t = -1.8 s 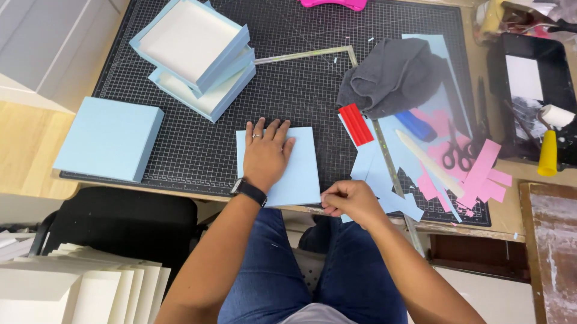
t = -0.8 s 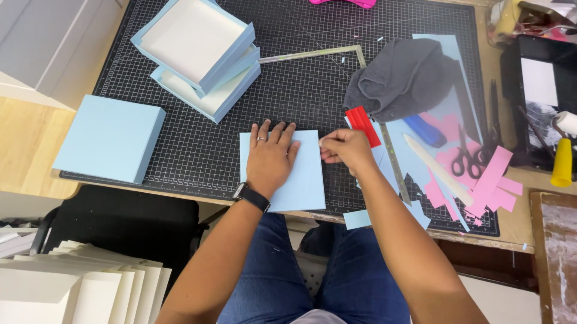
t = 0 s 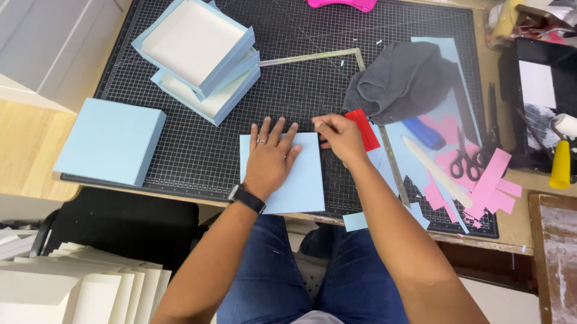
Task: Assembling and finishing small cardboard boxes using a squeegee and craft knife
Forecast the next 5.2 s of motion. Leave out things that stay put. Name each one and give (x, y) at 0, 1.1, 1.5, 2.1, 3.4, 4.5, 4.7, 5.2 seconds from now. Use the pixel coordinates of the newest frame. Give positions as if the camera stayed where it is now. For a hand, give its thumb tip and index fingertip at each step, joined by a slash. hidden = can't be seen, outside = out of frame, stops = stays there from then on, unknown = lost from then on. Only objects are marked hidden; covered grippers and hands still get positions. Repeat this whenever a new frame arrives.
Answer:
red plastic squeegee: (363, 129) (329, 131) (324, 209) (376, 159) stops
white bone folder: (437, 171) (437, 171) (437, 171) (437, 171) (437, 171) (437, 171) (438, 171) (438, 150)
left hand: (299, 147)/(295, 125) (300, 144)/(301, 120) (297, 135)/(296, 116) (303, 136)/(297, 117) (302, 135)/(296, 117) (303, 158)/(308, 136) (307, 173)/(305, 148) (308, 192)/(305, 162)
right hand: (316, 124)/(314, 119) (337, 137)/(334, 128) (340, 213)/(327, 207) (331, 195)/(327, 190) (324, 137)/(322, 134) (407, 141)/(420, 136) (402, 163)/(414, 161) (447, 156)/(448, 159)

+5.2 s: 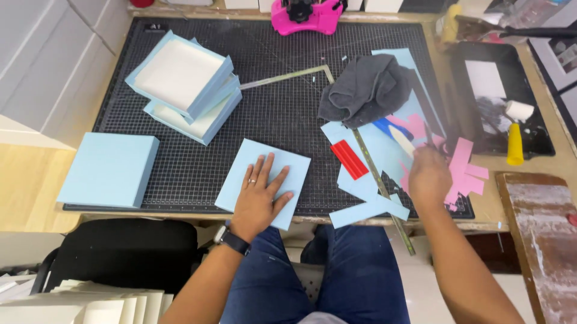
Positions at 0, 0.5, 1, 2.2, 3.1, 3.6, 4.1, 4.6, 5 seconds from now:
white bone folder: (406, 145) (312, 197) (317, 164) (306, 180) (319, 158) (327, 150) (322, 167) stops
left hand: (293, 194)/(288, 168) (284, 181)/(274, 158) (284, 181)/(273, 159) (269, 174)/(250, 159) stops
right hand: (415, 150)/(418, 152) (305, 189)/(311, 177) (326, 175)/(315, 161) (305, 185)/(320, 170) (329, 175)/(325, 162) (337, 171)/(335, 153) (318, 187)/(324, 174) (327, 191)/(327, 168) (333, 186)/(329, 168)

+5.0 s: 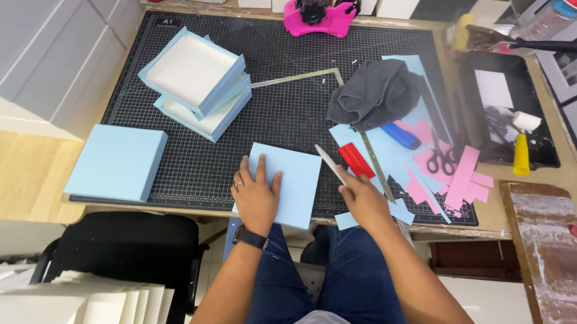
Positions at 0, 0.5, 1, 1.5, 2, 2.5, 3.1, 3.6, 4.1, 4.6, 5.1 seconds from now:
light blue paper-covered box lid: (278, 185) (278, 184) (282, 186) (284, 184) (282, 184) (279, 184) (273, 188) (274, 186) (274, 187) (274, 187) (284, 198)
white bone folder: (333, 167) (328, 175) (331, 162) (315, 155) (317, 148) (295, 128) (317, 158) (296, 151) (301, 142) (304, 143) (328, 163)
left hand: (280, 173)/(261, 158) (280, 173)/(261, 157) (285, 175)/(270, 155) (286, 161)/(280, 144) (285, 161)/(280, 145) (310, 221)/(303, 175) (262, 180)/(255, 156) (274, 173)/(261, 154) (274, 174)/(261, 155) (239, 193)/(215, 184) (268, 192)/(251, 171)
right hand: (342, 187)/(338, 169) (320, 197)/(330, 180) (337, 183)/(339, 169) (324, 174)/(319, 156) (331, 166)/(322, 146) (314, 143)/(302, 126) (330, 179)/(328, 162) (322, 168)/(305, 152) (332, 147)/(312, 142) (319, 164)/(317, 150) (344, 189)/(343, 168)

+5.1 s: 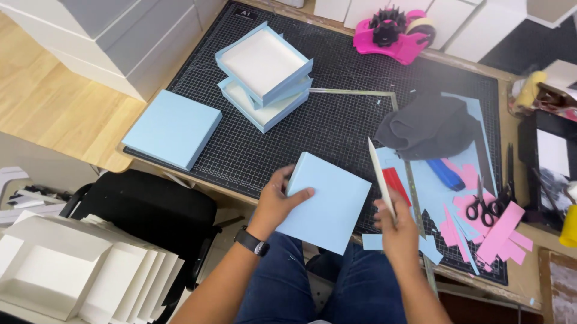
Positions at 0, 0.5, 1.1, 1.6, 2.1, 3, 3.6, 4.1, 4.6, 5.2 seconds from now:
light blue paper-covered box lid: (323, 202) (333, 207) (348, 188) (335, 184) (335, 187) (334, 180) (333, 181) (335, 196) (347, 175) (343, 181)
red plastic squeegee: (396, 186) (396, 186) (396, 186) (396, 186) (390, 178) (334, 216) (327, 182) (366, 151) (417, 167) (362, 207)
white bone folder: (381, 178) (349, 176) (434, 176) (452, 185) (453, 195) stops
left hand: (310, 192)/(296, 167) (327, 205)/(316, 182) (323, 223)/(312, 223) (326, 215)/(315, 220) (333, 216)/(331, 210) (340, 213)/(332, 218) (335, 216)/(337, 210) (357, 215)/(333, 172) (340, 208)/(334, 205) (342, 219)/(333, 231)
right hand: (383, 208)/(385, 188) (379, 193)/(361, 176) (425, 212)/(431, 185) (444, 204)/(452, 186) (381, 185)/(397, 172) (345, 224)/(325, 203) (338, 202)/(323, 181) (360, 155)/(370, 135) (397, 172)/(416, 143) (349, 220)/(332, 199)

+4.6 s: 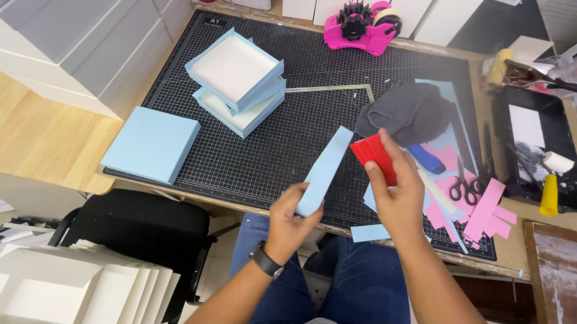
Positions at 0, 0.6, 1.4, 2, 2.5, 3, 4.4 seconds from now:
light blue paper-covered box lid: (325, 172) (321, 178) (315, 175) (321, 207) (327, 180) (322, 179) (325, 208)
red plastic squeegee: (374, 158) (327, 205) (334, 112) (350, 150) (320, 205) (346, 126) (337, 146)
left hand: (322, 205)/(315, 203) (324, 216)/(317, 228) (318, 212)/(318, 201) (350, 186)/(338, 170) (324, 221)/(322, 210) (322, 214)/(315, 201) (312, 216)/(297, 203)
right hand: (370, 164)/(384, 134) (328, 216)/(308, 197) (352, 124)/(330, 101) (349, 157)/(358, 127) (339, 218)/(326, 196) (365, 137)/(348, 114) (345, 162)/(351, 134)

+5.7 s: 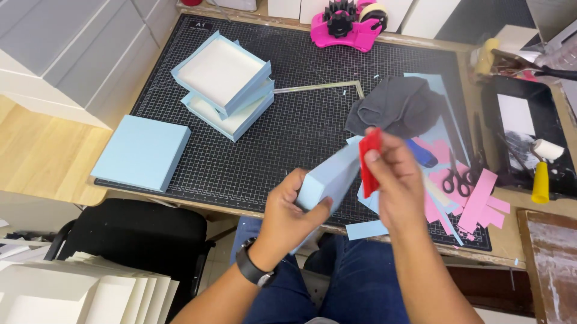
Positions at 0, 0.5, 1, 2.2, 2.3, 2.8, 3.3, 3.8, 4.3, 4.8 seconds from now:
light blue paper-covered box lid: (326, 187) (321, 175) (322, 179) (135, 141) (136, 143) (92, 115) (135, 147) stops
red plastic squeegee: (370, 163) (294, 208) (348, 122) (392, 191) (392, 191) (398, 190) (397, 193) (434, 176) (432, 175) (374, 192)
light blue box lid with unfolded flaps: (222, 72) (222, 72) (222, 72) (222, 72) (222, 72) (222, 72) (222, 72) (221, 73) (262, 99) (305, 188)
left hand: (325, 201)/(319, 189) (318, 216)/(305, 224) (321, 211)/(311, 213) (105, 146)/(93, 151) (107, 145)/(98, 150) (91, 157)/(88, 144) (126, 188)/(145, 182) (228, 111)/(221, 91) (285, 138)/(287, 123) (347, 204)/(338, 199)
right hand: (372, 152)/(373, 132) (315, 218)/(295, 196) (360, 128)/(351, 106) (388, 186)/(396, 168) (389, 185)/(396, 168) (394, 186)/(403, 167) (393, 191)/(401, 173) (431, 184)/(448, 163) (433, 186)/(445, 166) (375, 199)/(382, 177)

